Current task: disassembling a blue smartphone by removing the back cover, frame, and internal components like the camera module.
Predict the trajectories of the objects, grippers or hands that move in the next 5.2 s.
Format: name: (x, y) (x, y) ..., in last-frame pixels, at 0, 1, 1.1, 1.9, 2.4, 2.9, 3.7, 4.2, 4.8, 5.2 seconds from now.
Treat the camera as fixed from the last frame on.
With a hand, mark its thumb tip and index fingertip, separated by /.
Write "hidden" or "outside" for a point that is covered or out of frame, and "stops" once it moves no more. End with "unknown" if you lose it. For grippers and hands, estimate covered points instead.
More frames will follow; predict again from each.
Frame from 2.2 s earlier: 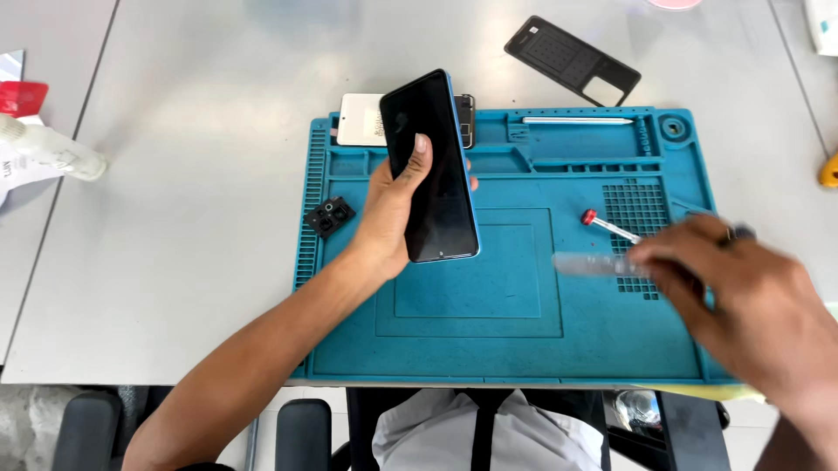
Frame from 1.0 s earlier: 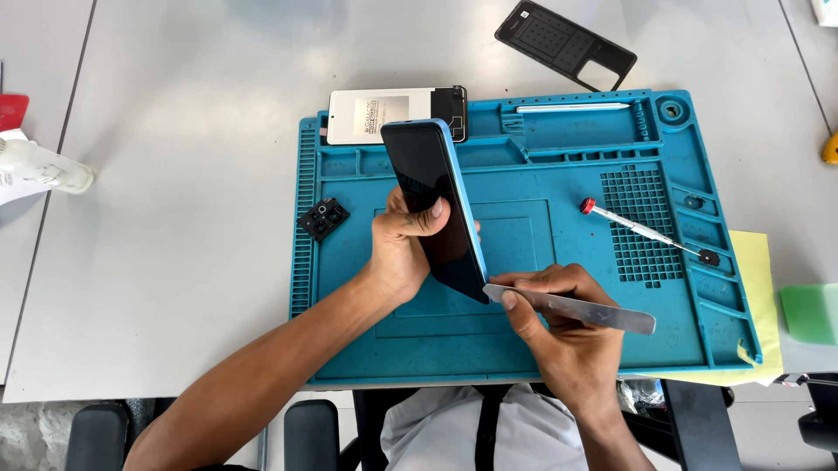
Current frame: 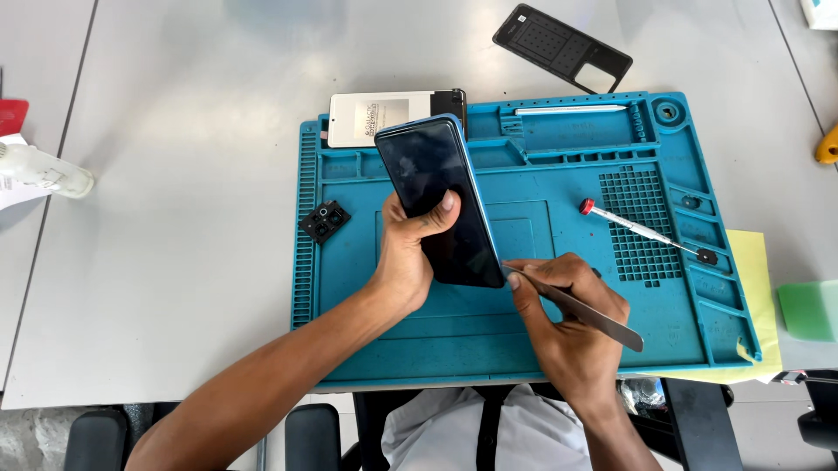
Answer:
smartphone: (441, 201) (441, 198) (441, 198) (451, 206) (460, 209) (454, 205) (339, 125) (397, 158) (405, 172) (422, 179)
flat metal pry tool: (576, 307) (511, 299) (566, 306) (578, 301) stops
SIM card tray: hidden hidden hidden hidden (513, 271) (516, 267) (450, 159) stops
left hand: (456, 196)/(453, 194) (469, 202)/(468, 191) (467, 197)/(464, 181) (477, 203)/(473, 195) (490, 208)/(480, 209) (484, 195)/(472, 189) (353, 102)/(342, 111) (424, 154)/(404, 140) (436, 168)/(421, 153) (457, 183)/(441, 163)
right hand: (512, 280)/(525, 284) (517, 266)/(508, 266) (538, 257)/(534, 256) (510, 274)/(513, 259) (531, 279)/(514, 262) (528, 265)/(504, 255) (460, 155)/(458, 146) (470, 220)/(450, 220) (466, 238)/(451, 238) (469, 219)/(470, 223)

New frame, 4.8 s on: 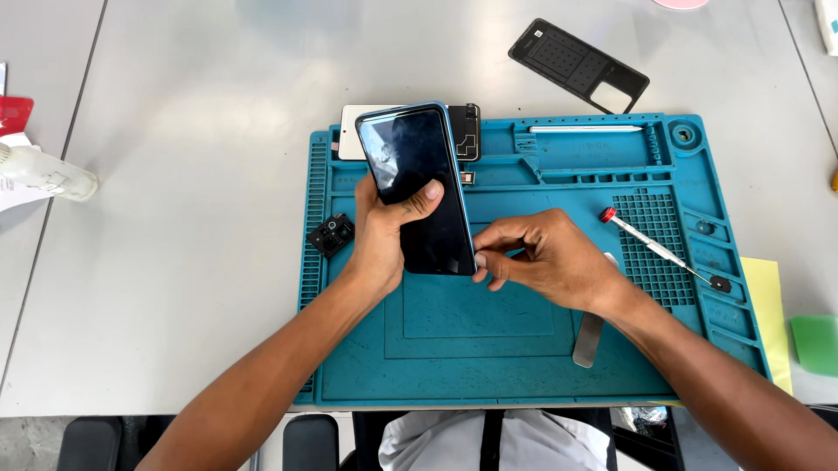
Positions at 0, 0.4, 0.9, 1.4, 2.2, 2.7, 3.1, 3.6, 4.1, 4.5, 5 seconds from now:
smartphone: (418, 190) (434, 198) (427, 199) (428, 198) (489, 237) (478, 263) (481, 294) (487, 309) (486, 314) (488, 319) (488, 320)
left hand: (450, 188)/(433, 171) (471, 204)/(454, 182) (452, 196)/(440, 179) (462, 196)/(439, 190) (510, 260)/(483, 242) (483, 297)/(462, 271) (484, 331)/(469, 305) (493, 344)/(496, 320) (494, 350)/(492, 323) (489, 352)/(489, 330) (489, 352)/(493, 331)
right hand: (477, 259)/(461, 258) (480, 239)/(482, 244) (487, 275)/(473, 249) (488, 258)/(481, 247) (570, 225)/(530, 172) (557, 268)/(522, 244) (571, 319)/(540, 301) (564, 340)/(540, 280) (578, 350)/(534, 275) (580, 342)/(529, 281) (580, 342)/(531, 286)

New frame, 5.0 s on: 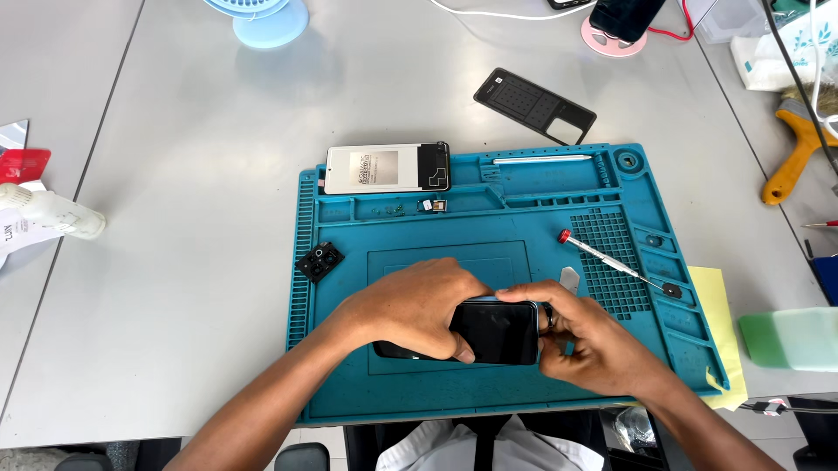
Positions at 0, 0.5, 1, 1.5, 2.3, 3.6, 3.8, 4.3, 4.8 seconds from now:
smartphone: (461, 331) (525, 216) (430, 223) (441, 230) (419, 240) (421, 234) (450, 252) (447, 243) (445, 243)
left hand: (461, 359)/(463, 338) (470, 231)/(389, 154) (406, 190)/(480, 199) (399, 205)/(512, 225) (390, 197)/(438, 232) (462, 229)/(402, 213) (509, 278)/(429, 212) (507, 269)/(424, 209) (507, 266)/(423, 205)
right hand: (548, 349)/(499, 298) (594, 299)/(624, 245) (510, 324)/(512, 306) (498, 333)/(485, 321) (488, 309)/(458, 285) (494, 311)/(480, 284) (505, 318)/(498, 314) (497, 336)/(473, 305) (494, 336)/(476, 313)

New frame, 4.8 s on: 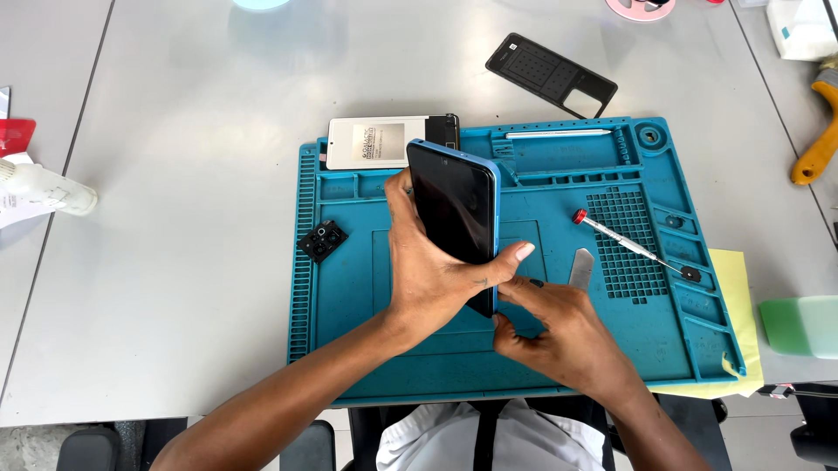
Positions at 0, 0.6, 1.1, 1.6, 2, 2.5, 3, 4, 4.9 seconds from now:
smartphone: (456, 222) (469, 229) (486, 243) (490, 248) (502, 253) (504, 254) (508, 253) (471, 226) (525, 246)
left hand: (523, 248)/(433, 181) (536, 260)/(446, 197) (488, 236)/(466, 216) (501, 244)/(469, 216) (511, 259)/(481, 219) (527, 292)/(489, 211) (545, 299)/(480, 209) (473, 203)/(427, 121) (521, 276)/(557, 219)
right hand: (504, 319)/(486, 296) (512, 306)/(506, 292) (519, 304)/(512, 248) (528, 289)/(548, 223) (535, 273)/(549, 238) (562, 257)/(550, 257) (542, 290)/(567, 278) (516, 333)/(498, 259) (596, 272)/(586, 246)

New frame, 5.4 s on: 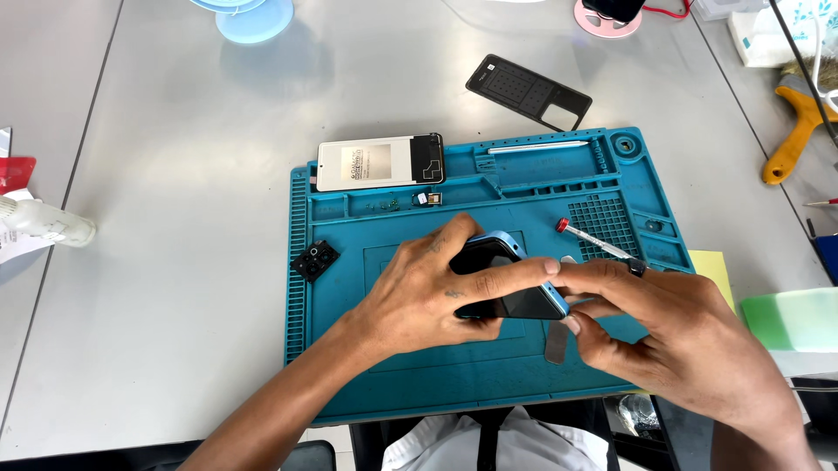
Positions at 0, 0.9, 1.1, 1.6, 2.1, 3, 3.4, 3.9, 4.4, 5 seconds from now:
smartphone: (504, 281) (472, 301) (469, 303) (473, 303) (464, 300) (460, 277) (459, 283) (460, 286) (475, 259) (448, 283)
left hand: (498, 294)/(540, 267) (464, 291)/(557, 296) (466, 286)/(564, 301) (485, 290)/(552, 317) (495, 296)/(543, 325) (466, 252)/(485, 256) (482, 263)/(482, 274) (491, 274)/(489, 285) (486, 334)/(486, 211) (423, 259)/(472, 277)
right hand: (574, 334)/(554, 274) (573, 326)/(552, 305) (574, 330)/(564, 323) (549, 327)/(532, 292) (563, 321)/(550, 311) (550, 305)/(522, 278) (547, 308)/(522, 284) (546, 310)/(526, 301) (568, 322)/(556, 249) (462, 371)/(517, 371)

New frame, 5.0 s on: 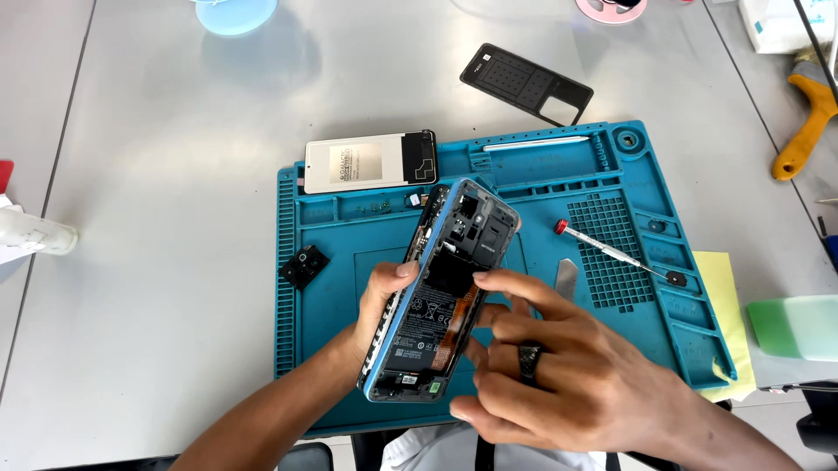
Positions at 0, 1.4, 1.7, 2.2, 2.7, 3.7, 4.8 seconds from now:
smartphone: (440, 292) (457, 317) (424, 284) (418, 271) (447, 280) (443, 297) (452, 298)
blue phone frame: (446, 292) (456, 318) (426, 285) (471, 239) (527, 78) (513, 105) (513, 105)
left hand: (413, 267)/(466, 284) (435, 268)/(531, 299) (419, 268)/(434, 187) (392, 228)/(458, 202) (384, 209)/(474, 183) (400, 246)/(493, 208) (409, 246)/(501, 209)
right hand: (451, 397)/(509, 397) (552, 287)/(571, 341) (424, 403)/(451, 324) (498, 316)/(499, 311) (591, 55)/(559, 67) (446, 374)/(495, 369) (468, 372)/(523, 375)

